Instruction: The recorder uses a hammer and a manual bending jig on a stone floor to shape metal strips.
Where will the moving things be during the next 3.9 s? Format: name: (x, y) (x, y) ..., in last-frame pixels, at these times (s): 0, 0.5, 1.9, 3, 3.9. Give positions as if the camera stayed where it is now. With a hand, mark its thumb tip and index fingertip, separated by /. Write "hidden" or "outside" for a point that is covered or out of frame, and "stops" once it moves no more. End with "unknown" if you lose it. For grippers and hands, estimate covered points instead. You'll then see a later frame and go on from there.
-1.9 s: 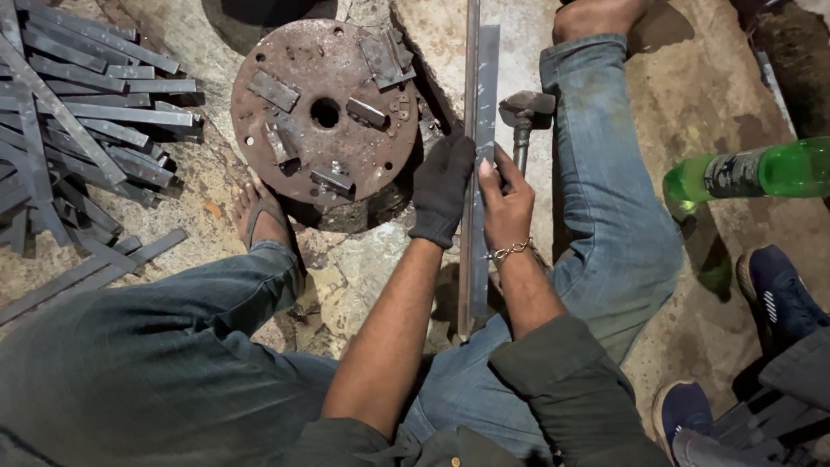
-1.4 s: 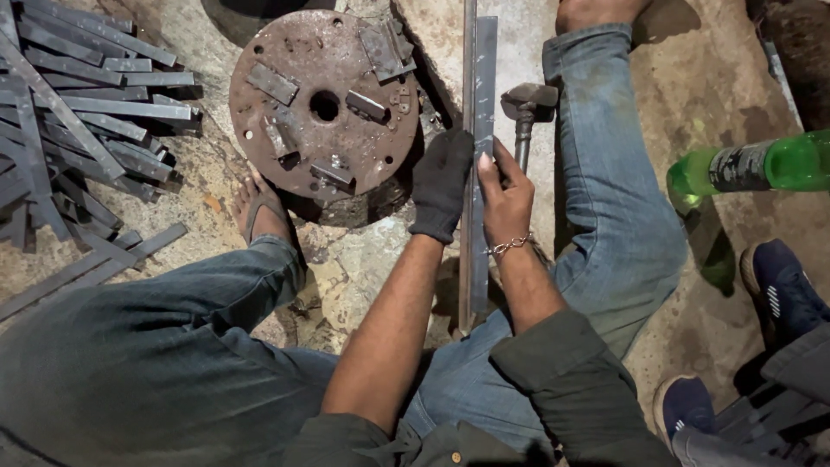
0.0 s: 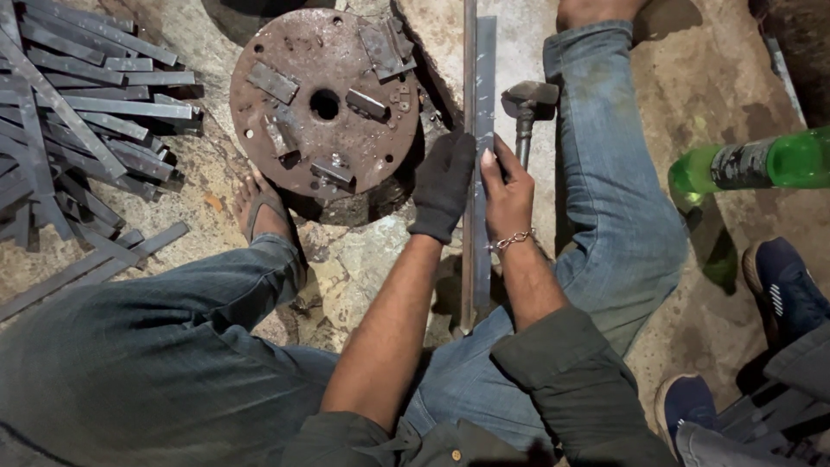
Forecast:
flat gray metal strip: (484, 163) (480, 141) (355, 124) (351, 110) (349, 104)
long rusty metal bar: (468, 156) (423, 214) (417, 228) stops
metal-handled hammer: (525, 126) (525, 126) (512, 137) (368, 146) (376, 155)
left hand: (468, 140)/(463, 131) (431, 210)/(418, 217) (328, 195)/(320, 198) (332, 178)/(325, 189) (322, 182)/(323, 191)
right hand: (485, 155)/(491, 137) (472, 166)/(483, 143) (493, 167)/(527, 156) (390, 187)/(411, 187) (395, 196)/(413, 187)

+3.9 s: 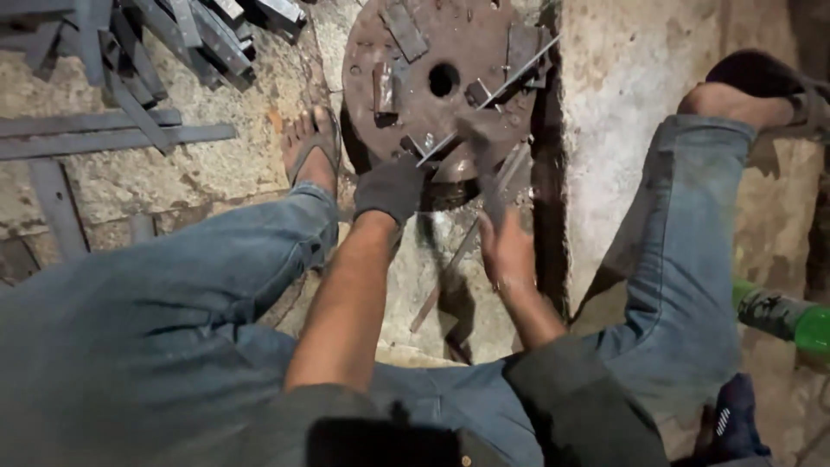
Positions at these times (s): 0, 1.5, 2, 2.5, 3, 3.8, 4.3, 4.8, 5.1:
flat gray metal strip: (485, 104) (481, 110) (482, 114) (483, 119) (477, 124) (471, 127) (472, 128) (469, 172) (474, 198)
metal-handled hammer: (486, 169) (511, 183) (466, 194) (471, 186) (492, 172) (508, 167) (589, 193) (580, 206) (580, 206)
left hand: (417, 166)/(408, 173) (431, 171)/(415, 177) (413, 176)/(409, 179) (416, 179)/(413, 181) (413, 181)/(407, 185) (410, 190)/(396, 193) (421, 200)/(406, 189) (467, 267)/(453, 270) (471, 259)/(466, 265)
right hand: (483, 218)/(502, 216) (491, 226)/(506, 212) (470, 236)/(491, 241) (474, 232)/(494, 233) (488, 221)/(504, 229) (496, 217)/(518, 213) (571, 234)/(589, 249) (469, 213)/(488, 203) (472, 206)/(477, 205)

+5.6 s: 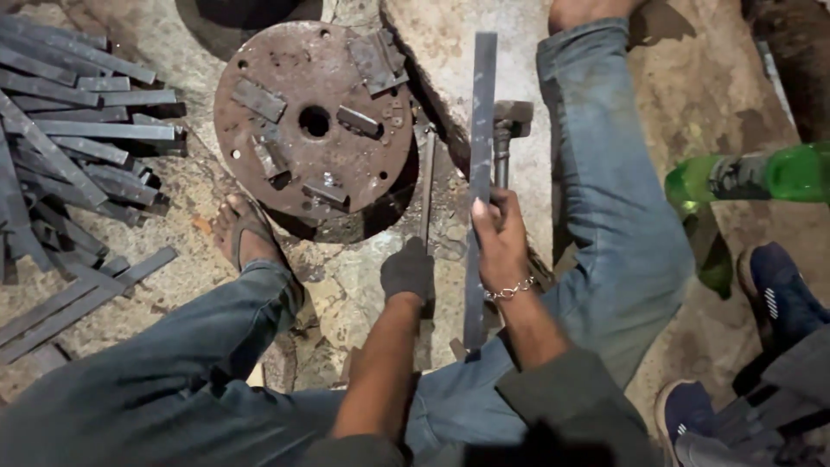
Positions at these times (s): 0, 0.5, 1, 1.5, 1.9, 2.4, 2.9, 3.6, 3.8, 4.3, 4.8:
long rusty metal bar: (424, 240) (444, 221) (455, 183) (457, 182) stops
left hand: (430, 256)/(419, 254) (452, 233)/(433, 216) (456, 180)/(455, 166) (459, 180)/(452, 168) stops

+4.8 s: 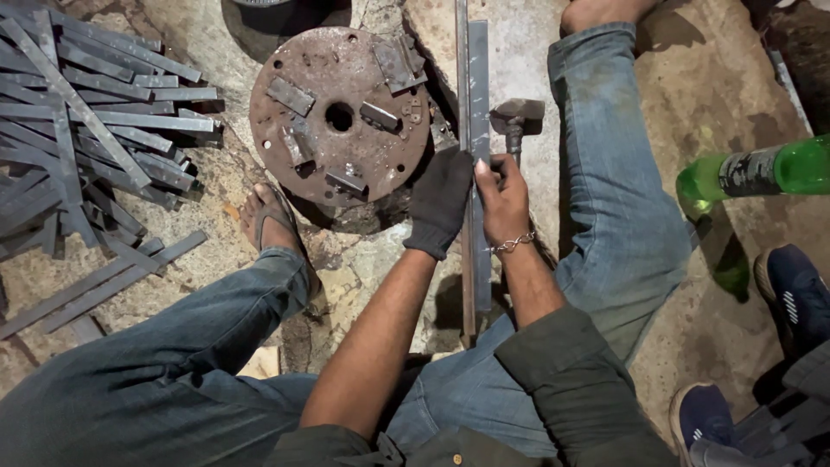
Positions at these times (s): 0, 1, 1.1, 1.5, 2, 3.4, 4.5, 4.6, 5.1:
flat gray metal strip: (481, 165) (491, 163) (501, 155) (478, 175) (476, 173) (478, 166) (476, 171) (475, 171) (486, 156)
long rusty metal bar: (466, 158) (457, 157) (455, 157) (459, 155) (460, 157) (462, 163) (461, 164) (460, 164) (434, 224)
left hand: (464, 154)/(459, 149) (452, 147)/(449, 143) (452, 146)/(451, 145) (457, 151)/(455, 142) (459, 152)/(456, 142) (461, 152)/(458, 145) (458, 155)/(456, 152) (458, 156)/(457, 151) (440, 225)/(425, 229)
right hand: (480, 165)/(479, 165) (495, 168)/(483, 157) (524, 164)/(495, 171) (479, 168)/(483, 152) (475, 167)/(480, 149) (477, 165)/(481, 149) (475, 166)/(480, 148) (475, 167)/(480, 149) (489, 164)/(488, 147)

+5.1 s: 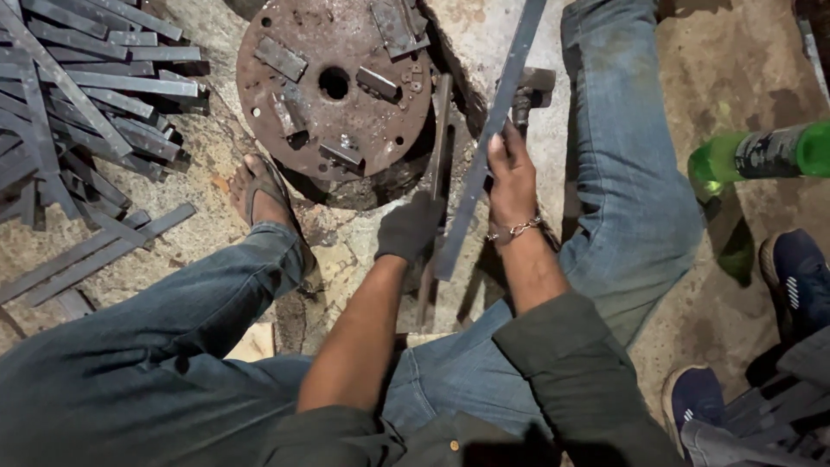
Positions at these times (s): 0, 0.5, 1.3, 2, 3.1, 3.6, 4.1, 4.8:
flat gray metal strip: (493, 130) (470, 116) (356, 81) (353, 76) (364, 80) (367, 88) (364, 92) (364, 107)
long rusty metal bar: (434, 201) (401, 203) stops
metal-handled hammer: (524, 106) (524, 106) (524, 106) (486, 107) (389, 116) (387, 115) (385, 110) (497, 116)
left hand: (441, 203)/(426, 206) (404, 206)/(393, 203) (335, 154)/(324, 164) (332, 146)/(322, 154) (319, 162)/(322, 167) (324, 162)/(326, 171) (327, 164)/(326, 170) (390, 195)/(391, 207)
right hand: (496, 139)/(495, 121) (459, 135)/(469, 119) (373, 104)/(373, 84) (479, 142)/(495, 139) (400, 160)/(418, 154) (399, 159)/(415, 145) (402, 153)/(422, 143) (440, 149)/(455, 129)

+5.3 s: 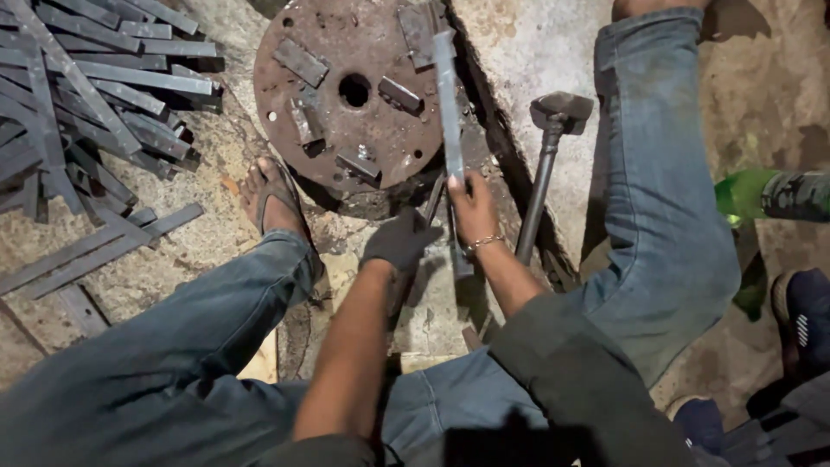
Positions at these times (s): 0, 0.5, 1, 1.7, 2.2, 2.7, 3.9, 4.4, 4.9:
flat gray metal strip: (454, 156) (533, 143) (530, 141) (506, 141) (506, 150) (509, 155) (511, 150) stops
long rusty metal bar: (429, 214) (442, 215) (466, 160) (488, 154) (488, 158) (490, 164) stops
left hand: (440, 234)/(419, 228) (433, 223)/(428, 224) (472, 152)/(459, 129) (489, 136)/(479, 114) (488, 138)/(482, 116) (492, 133)/(483, 111) (494, 137)/(485, 115) stops
right hand: (452, 182)/(459, 176) (525, 185)/(528, 171) (524, 175)/(526, 174) (503, 174)/(503, 172) (504, 177)/(504, 175) (506, 177)/(505, 172) (507, 175)/(508, 172) (513, 170)/(512, 165) (516, 173)/(518, 162)

